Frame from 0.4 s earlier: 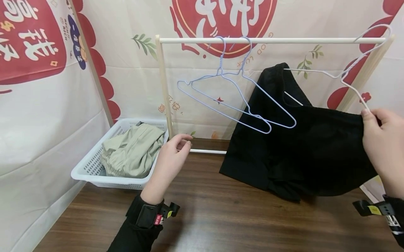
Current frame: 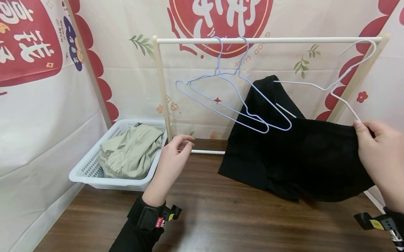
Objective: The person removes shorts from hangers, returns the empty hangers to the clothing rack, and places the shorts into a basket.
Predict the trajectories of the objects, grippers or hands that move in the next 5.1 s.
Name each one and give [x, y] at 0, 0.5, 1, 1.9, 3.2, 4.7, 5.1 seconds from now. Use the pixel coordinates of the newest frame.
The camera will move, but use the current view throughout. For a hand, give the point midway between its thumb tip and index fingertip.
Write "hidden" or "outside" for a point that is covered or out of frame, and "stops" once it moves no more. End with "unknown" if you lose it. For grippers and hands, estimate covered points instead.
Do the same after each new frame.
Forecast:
black shorts: [294, 150] [291, 158] [288, 167] [285, 176] [282, 186] [265, 183] [262, 182]
white wire hanger: [323, 98] [315, 112] [307, 125] [292, 144] [284, 159] [262, 157] [259, 156]
left hand: [198, 142] [203, 143] [210, 144] [218, 148] [237, 145] [220, 139] [214, 139]
right hand: [364, 124] [356, 137] [347, 145] [330, 163] [328, 180] [306, 177] [303, 175]

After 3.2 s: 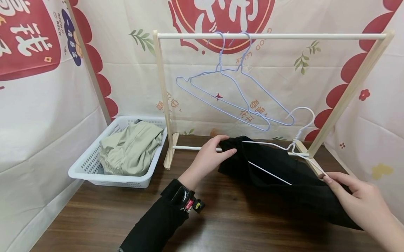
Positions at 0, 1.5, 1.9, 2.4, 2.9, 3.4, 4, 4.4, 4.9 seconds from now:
black shorts: [284, 183] [267, 180] [264, 180] [259, 177] [255, 178] [254, 180] [253, 178] [252, 179] [254, 181]
white wire hanger: [285, 157] [264, 155] [261, 153] [259, 151] [256, 150] [255, 153] [258, 155] [262, 157] [266, 159]
left hand: [239, 143] [221, 136] [215, 136] [208, 135] [204, 135] [203, 135] [200, 134] [198, 137] [199, 141]
right hand: [330, 177] [308, 174] [306, 172] [304, 171] [299, 171] [289, 170] [287, 164] [292, 167] [296, 172]

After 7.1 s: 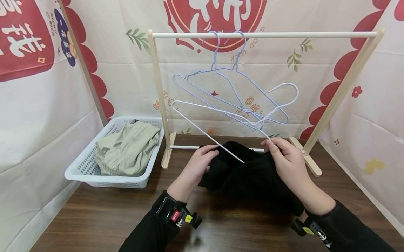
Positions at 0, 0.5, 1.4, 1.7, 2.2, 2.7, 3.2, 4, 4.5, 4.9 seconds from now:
black shorts: [249, 176] [250, 179] [253, 184] [255, 187] [258, 192] [256, 192] [255, 196] [251, 201] [246, 201] [245, 199]
white wire hanger: [247, 132] [246, 132] [240, 134] [238, 133] [243, 121] [252, 110] [256, 118] [261, 127] [265, 131] [282, 135]
left hand: [226, 150] [234, 154] [249, 171] [252, 176] [253, 184] [245, 186] [231, 179] [212, 168] [201, 154] [201, 153]
right hand: [271, 144] [269, 144] [263, 145] [262, 145] [264, 133] [273, 123] [277, 130] [280, 138] [287, 142] [308, 141]

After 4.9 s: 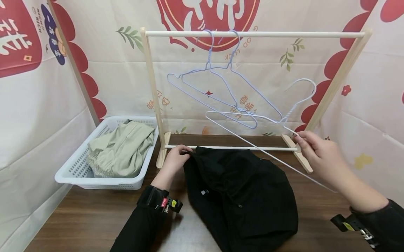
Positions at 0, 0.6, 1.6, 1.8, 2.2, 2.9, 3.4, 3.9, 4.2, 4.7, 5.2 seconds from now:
white wire hanger: [276, 133] [301, 135] [312, 134] [307, 127] [296, 110] [279, 83] [270, 75] [262, 79] [258, 83] [258, 87] [258, 87]
left hand: [197, 152] [197, 154] [197, 155] [196, 154] [195, 155] [196, 158] [194, 159] stops
right hand: [301, 139] [329, 140] [342, 137] [335, 131] [319, 110] [301, 80] [292, 69] [282, 72] [279, 78] [276, 81] [276, 82]

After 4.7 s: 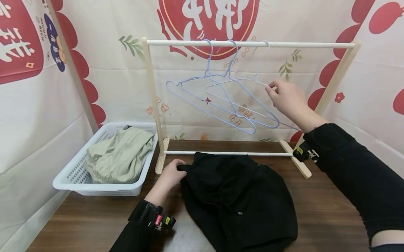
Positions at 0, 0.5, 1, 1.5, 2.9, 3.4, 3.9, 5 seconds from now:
black shorts: [239, 200] [238, 200] [238, 201] [236, 199] [235, 198] [236, 199] [235, 199] [229, 186]
left hand: [191, 168] [192, 166] [192, 161] [191, 160] [190, 160] [190, 160] [190, 159] [208, 159]
right hand: [272, 88] [271, 88] [278, 87] [292, 87] [226, 217] [222, 242] [228, 248] [225, 180]

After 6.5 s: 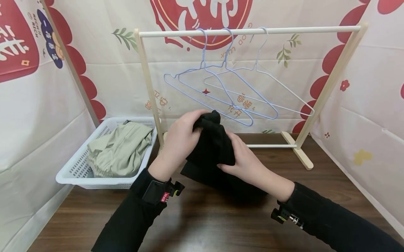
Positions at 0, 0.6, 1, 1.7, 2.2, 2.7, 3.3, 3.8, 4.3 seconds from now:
black shorts: [218, 160] [212, 149] [206, 146] [204, 143] [207, 146] [212, 147] [213, 153] [212, 154] [209, 157]
left hand: [212, 119] [209, 97] [201, 93] [151, 111] [158, 131] [178, 142] [201, 147] [212, 145] [205, 139]
right hand: [227, 147] [226, 148] [218, 151] [231, 132] [235, 119] [232, 113] [220, 114] [211, 118] [206, 123]

